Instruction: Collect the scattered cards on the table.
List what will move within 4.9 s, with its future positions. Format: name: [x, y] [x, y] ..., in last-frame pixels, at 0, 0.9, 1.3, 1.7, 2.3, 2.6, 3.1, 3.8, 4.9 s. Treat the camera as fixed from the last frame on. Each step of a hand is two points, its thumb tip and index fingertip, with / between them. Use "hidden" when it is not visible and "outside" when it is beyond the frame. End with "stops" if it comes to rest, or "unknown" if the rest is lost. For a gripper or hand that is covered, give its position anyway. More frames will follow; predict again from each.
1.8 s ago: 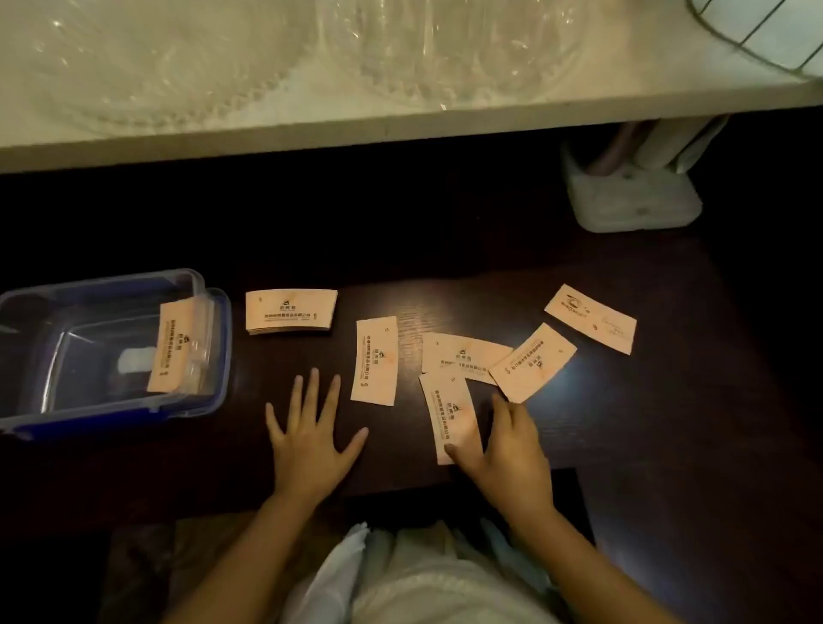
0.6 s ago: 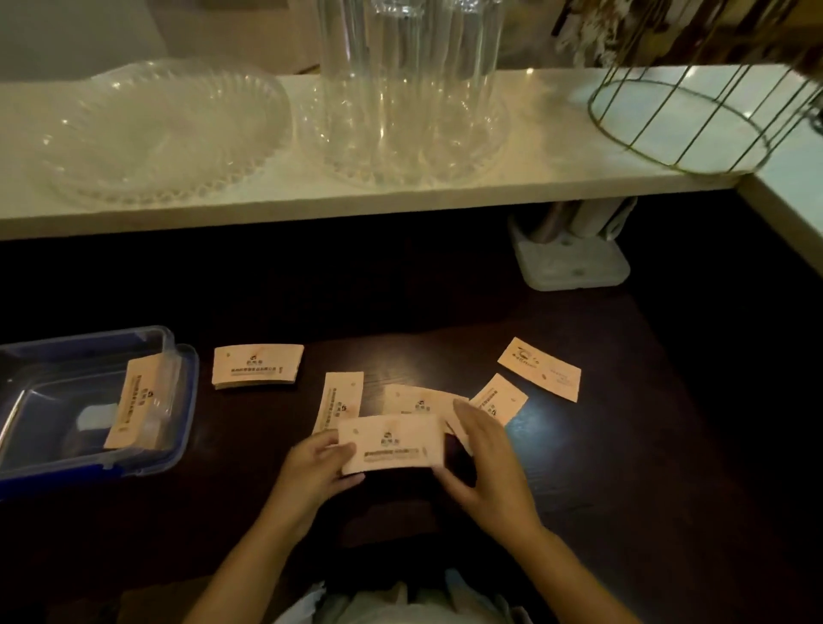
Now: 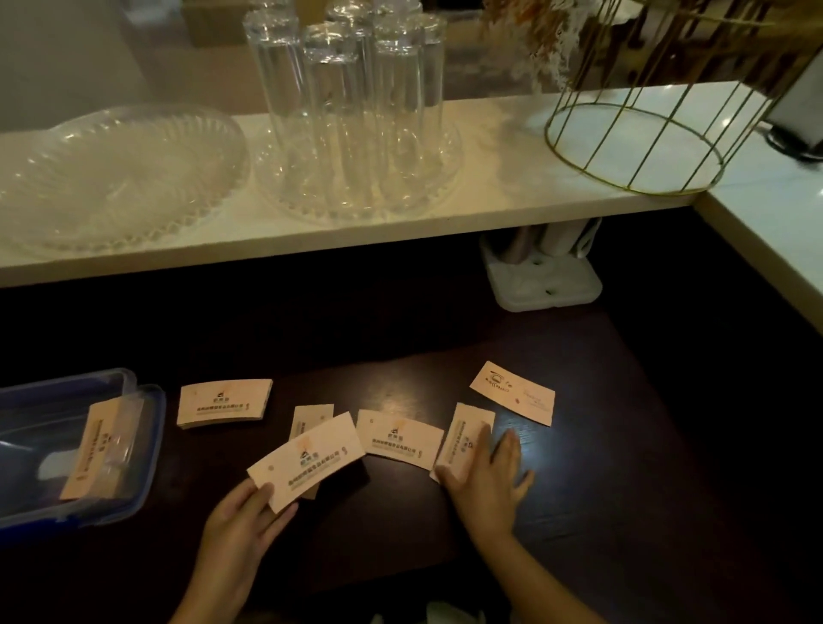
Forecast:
peach printed card: [306, 462] [356, 425] [359, 408] [337, 403] [332, 400] [329, 393] [334, 399] [205, 452] [161, 481]
peach printed card: [464, 443] [425, 429] [380, 435] [357, 429] [356, 422] [325, 424] [309, 429] [220, 448] hidden
peach printed card: [513, 392] [513, 392] [513, 392] [507, 387] [438, 393] [389, 417] [367, 430] [257, 453] hidden
peach printed card: [400, 439] [400, 439] [400, 439] [400, 439] [400, 439] [400, 439] [400, 439] [391, 432] [224, 486]
left hand: [271, 484]/[276, 463] [334, 436]/[343, 422] [338, 444]/[340, 425] [315, 441]/[317, 423] [316, 435]/[314, 417] [319, 432]/[317, 410] [320, 445]/[316, 421] [207, 488]/[197, 465] [171, 523]/[154, 500]
right hand: [438, 463]/[492, 421] [457, 423]/[449, 403] [457, 416]/[461, 390] [527, 409]/[531, 382] [463, 392]/[453, 374] [419, 406]/[406, 390] [389, 420]/[384, 393] [410, 449]/[424, 422] [318, 432]/[331, 388]

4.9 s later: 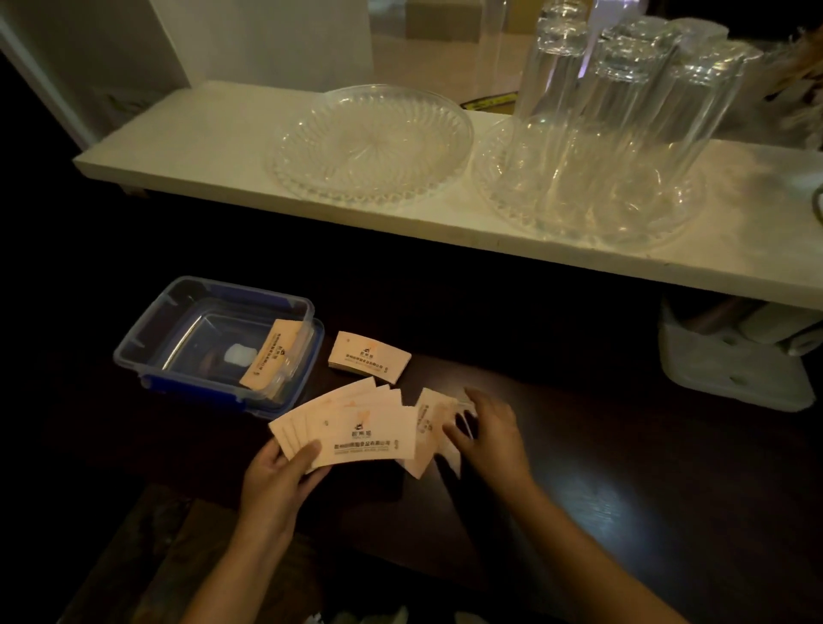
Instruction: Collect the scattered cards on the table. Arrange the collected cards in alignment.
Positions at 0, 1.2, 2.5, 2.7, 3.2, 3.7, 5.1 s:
peach printed card: [363, 434] [333, 435] hidden hidden hidden hidden hidden
peach printed card: [428, 431] [406, 433] hidden hidden hidden hidden hidden
stack of peach printed cards: [369, 356] [369, 356] [369, 356] [369, 356] [369, 356] [369, 356] [417, 423]
left hand: [318, 444]/[308, 419] [329, 445]/[318, 415] [366, 448]/[379, 444] [365, 431]/[384, 429] [363, 456]/[358, 422] [349, 353]/[347, 340] [391, 397]/[394, 379]
right hand: [445, 422]/[467, 386] [407, 417]/[396, 389] [430, 465]/[437, 416] [431, 455]/[434, 416] [419, 451]/[423, 413] [396, 377]/[425, 360] [434, 460]/[453, 403]

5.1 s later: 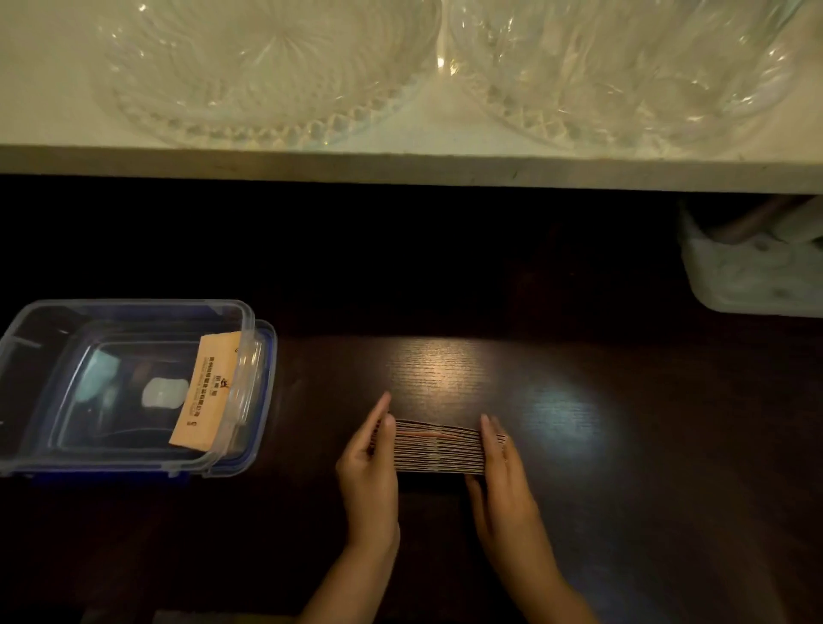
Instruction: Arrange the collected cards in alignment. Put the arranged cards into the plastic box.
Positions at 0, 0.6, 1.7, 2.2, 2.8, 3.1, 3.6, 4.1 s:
stack of peach printed cards: [438, 448] [432, 443] [387, 508] [236, 560] [28, 367] [114, 377] [147, 384] [139, 388]
left hand: [392, 415]/[391, 390] [415, 471]/[407, 420] [387, 492]/[383, 463] [246, 526]/[242, 487] [57, 366]/[65, 352] [134, 377]/[140, 364] [158, 385]/[176, 372] [137, 382]/[148, 360]
right hand: [462, 476]/[480, 411] [462, 472]/[477, 408] [411, 472]/[413, 456] [274, 503]/[282, 484] [167, 402]/[212, 384] [205, 422]/[226, 401] [203, 423]/[227, 402] [195, 419]/[215, 397]

